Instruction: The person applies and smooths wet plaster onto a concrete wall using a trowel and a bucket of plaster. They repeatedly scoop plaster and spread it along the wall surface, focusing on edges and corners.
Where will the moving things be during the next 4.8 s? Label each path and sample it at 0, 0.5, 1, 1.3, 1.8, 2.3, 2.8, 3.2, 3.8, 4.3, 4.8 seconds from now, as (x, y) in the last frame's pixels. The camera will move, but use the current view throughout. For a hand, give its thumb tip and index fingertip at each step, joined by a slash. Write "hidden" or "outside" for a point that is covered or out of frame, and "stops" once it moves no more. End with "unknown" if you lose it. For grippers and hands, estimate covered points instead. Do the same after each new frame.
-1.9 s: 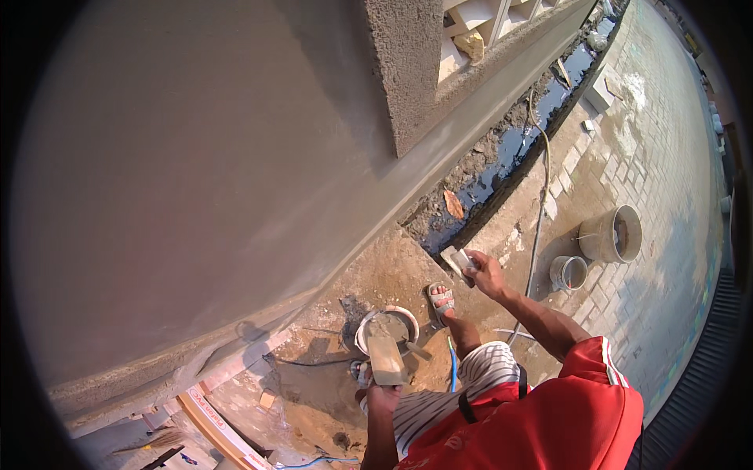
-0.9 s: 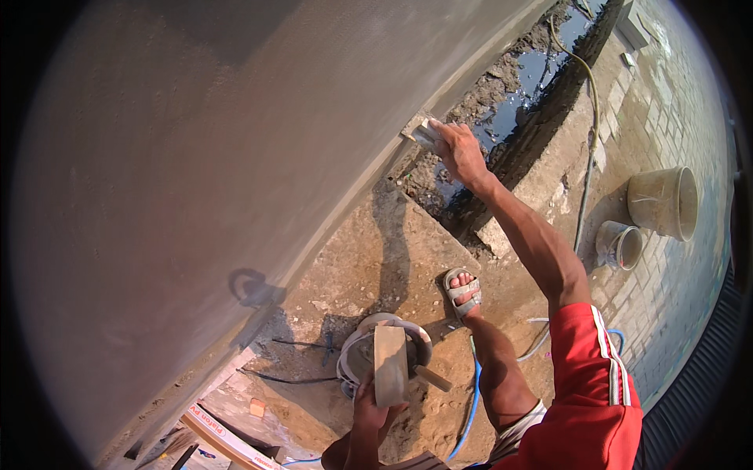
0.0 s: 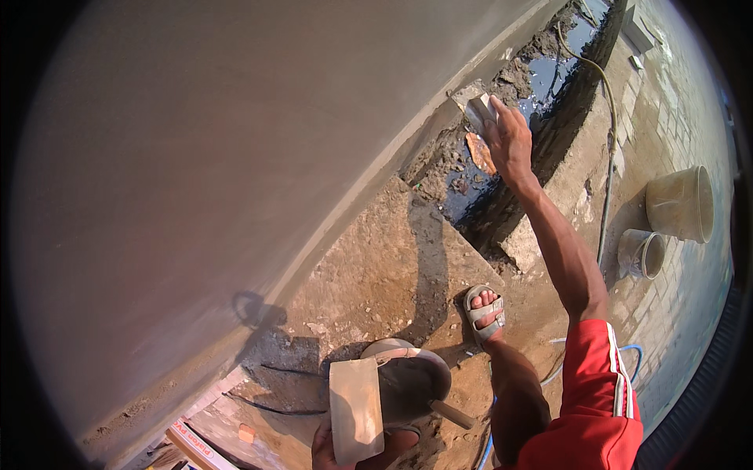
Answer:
small plastering float with white block handle: (474, 108) (514, 85) (436, 115) (438, 139) (411, 154) (385, 166) (389, 212) (377, 216) (291, 320) (359, 239) (354, 293)
larger rectangular wooden float: (355, 409) (353, 404) (341, 403) (339, 408) (333, 411) (324, 413) (311, 415) (328, 413) (340, 428) (328, 433) (318, 431)
left hand: (347, 435)/(335, 413) (334, 424)/(336, 409) (326, 416)/(329, 401) (323, 419)/(326, 404) (320, 422)/(325, 407) (317, 425)/(323, 410) (296, 441)/(305, 416) (314, 428)/(321, 401) (322, 443)/(329, 413) (316, 442)/(322, 414) (307, 430)/(317, 403)
right hand: (492, 124)/(492, 100) (520, 94)/(525, 77) (434, 118)/(441, 116) (436, 142)/(441, 138) (409, 157)/(417, 154) (382, 168)/(390, 166) (387, 219)/(392, 215) (382, 219)/(387, 203) (306, 327)/(301, 311) (365, 241)/(366, 238) (376, 305)/(367, 306)

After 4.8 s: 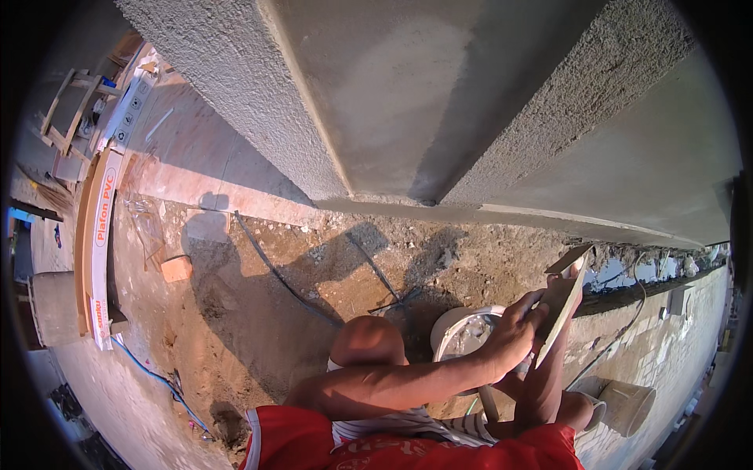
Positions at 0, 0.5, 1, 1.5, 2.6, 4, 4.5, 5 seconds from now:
small plastering float with white block handle: (571, 258) (618, 295) (624, 308) (621, 323) (614, 307) (619, 314) (612, 330) (572, 326)
larger rectangular wooden float: (559, 313) (522, 282) (516, 268) (513, 262) (522, 278) stops
left hand: (545, 308)/(549, 295) (510, 275)/(519, 271) (494, 261)/(497, 260) (490, 263)/(498, 262) unknown
right hand: (578, 273)/(566, 271) (622, 303)/(620, 290) (630, 315)/(626, 305) (629, 333)/(627, 320) (621, 317)/(620, 305) (627, 323)/(626, 309) (619, 336)/(617, 318) (586, 328)/(583, 314)

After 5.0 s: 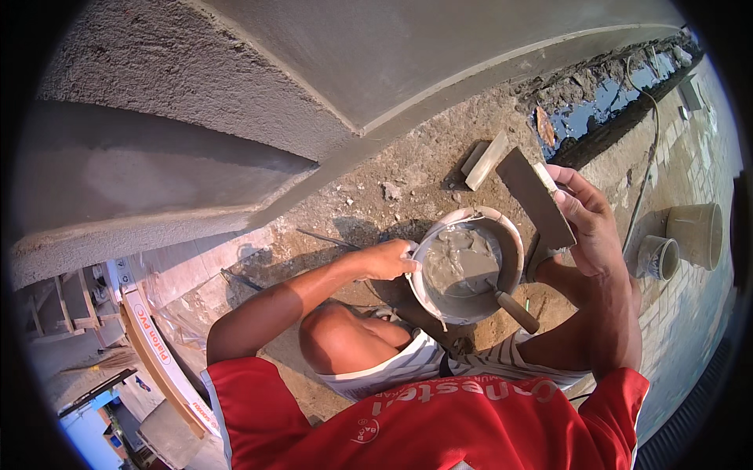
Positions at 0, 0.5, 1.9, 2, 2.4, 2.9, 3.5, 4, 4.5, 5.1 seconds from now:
small plastering float with white block handle: (535, 199) (545, 174) (597, 131) (576, 173) (528, 240) (518, 252) (494, 279) (478, 328) (419, 260) (362, 198)
white bucket of wet plaster: (466, 266) (472, 249) stops
metal trowel with wooden handle: (506, 302) (490, 304) (488, 305) (488, 305) (488, 305) (488, 305) (488, 305) (488, 305) (488, 305) (479, 281)
left hand: (417, 267)/(414, 253) (448, 214)/(441, 214) unknown
right hand: (555, 192)/(543, 173) (566, 167)/(553, 148) (633, 140)/(613, 105) (609, 176)/(592, 145) (548, 240)/(538, 223) (531, 256)/(525, 237) (526, 281)/(508, 264) (491, 319)/(480, 310) (496, 228)/(494, 223) (485, 292)/(494, 279)

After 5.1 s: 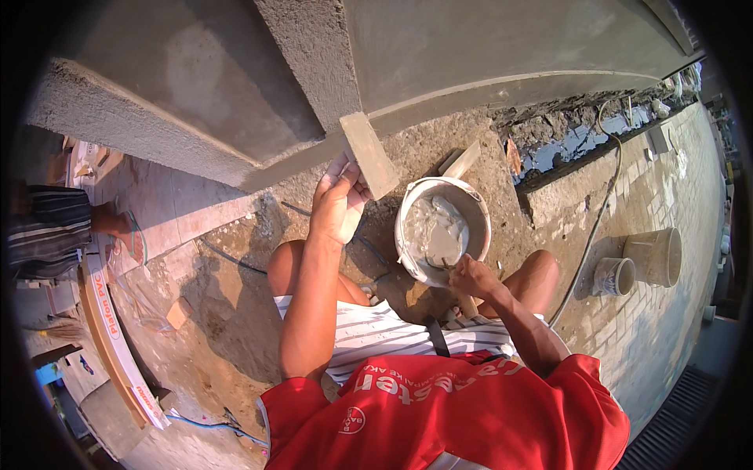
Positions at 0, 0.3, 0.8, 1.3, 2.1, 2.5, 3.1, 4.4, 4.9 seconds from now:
small plastering float with white block handle: (368, 155) (369, 155) (375, 158) (389, 161) (390, 164) (394, 169) (423, 188) (444, 190) (443, 188)
metal trowel with wooden handle: (448, 266) (464, 247) (478, 230) (459, 246) (466, 248) (462, 258) (509, 224) (513, 187) (510, 190)
left hand: (352, 165)/(357, 149) (354, 164)/(357, 147) (360, 168)/(362, 149) (374, 171)/(377, 150) (377, 175)/(375, 149) (383, 177)/(376, 145) (415, 202)/(406, 165) (436, 206)/(436, 182) (435, 211)/(434, 181)
right hand: (453, 279)/(461, 268) (474, 262)/(477, 248) (500, 236)/(497, 234) (477, 246)/(485, 250) (473, 253)/(470, 254) (477, 262)/(474, 258) (539, 251)/(533, 244) (544, 242)/(543, 222) (533, 246)/(536, 222)

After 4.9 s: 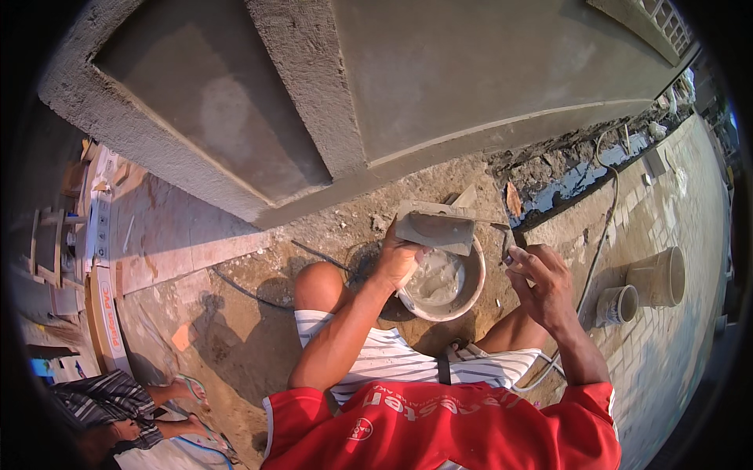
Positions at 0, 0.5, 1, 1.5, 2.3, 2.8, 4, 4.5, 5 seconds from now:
small plastering float with white block handle: (434, 228) (434, 228) (441, 241) (463, 286) (441, 273) (449, 251) (418, 219) (386, 184) (367, 178)
metal trowel with wooden handle: (488, 223) (490, 224) (501, 210) (478, 264) (493, 244) (488, 280) (473, 284) stops
left hand: (427, 249)/(426, 221) (427, 246)/(425, 217) (427, 256)/(432, 221) (440, 292)/(456, 243) (426, 286)/(434, 236) (441, 267)/(440, 230) (408, 245)/(387, 215) (327, 241)/(305, 226) (311, 238)/(296, 225)
right hand: (516, 274)/(516, 251) (513, 277)/(515, 254) (519, 274)/(525, 247) (478, 279)/(486, 255) (503, 277)/(508, 260) (486, 285)/(482, 278) (433, 229)/(420, 209) (392, 196)/(384, 177) (374, 184)/(372, 170)

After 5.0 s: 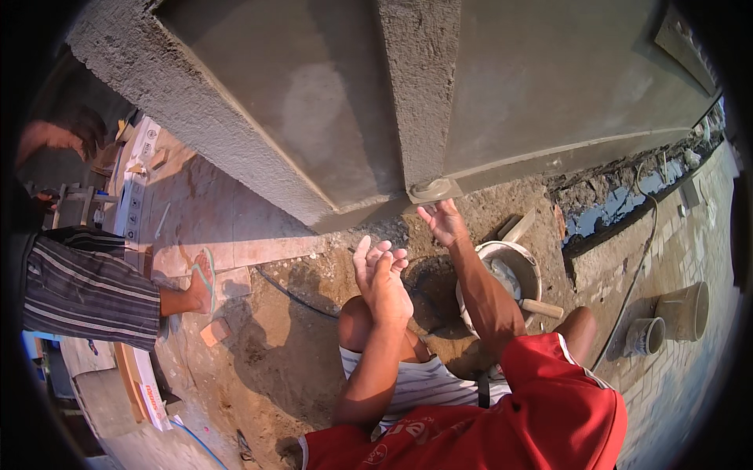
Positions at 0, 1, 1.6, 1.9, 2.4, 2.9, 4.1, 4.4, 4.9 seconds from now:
small plastering float with white block handle: (434, 192) (429, 173) (430, 134) (429, 98) (423, 3) hidden (426, 174) (427, 144) outside
left hand: (387, 253)/(368, 237) (390, 246)/(375, 232) (394, 242)/(378, 230) (395, 242)/(379, 229) (398, 237)/(383, 225) (398, 237)/(382, 226) (399, 236)/(383, 225) stops
right hand: (442, 199)/(439, 183) (440, 175)/(437, 170) (443, 138)/(441, 138) (445, 98)/(445, 105) outside/(437, 11) unknown

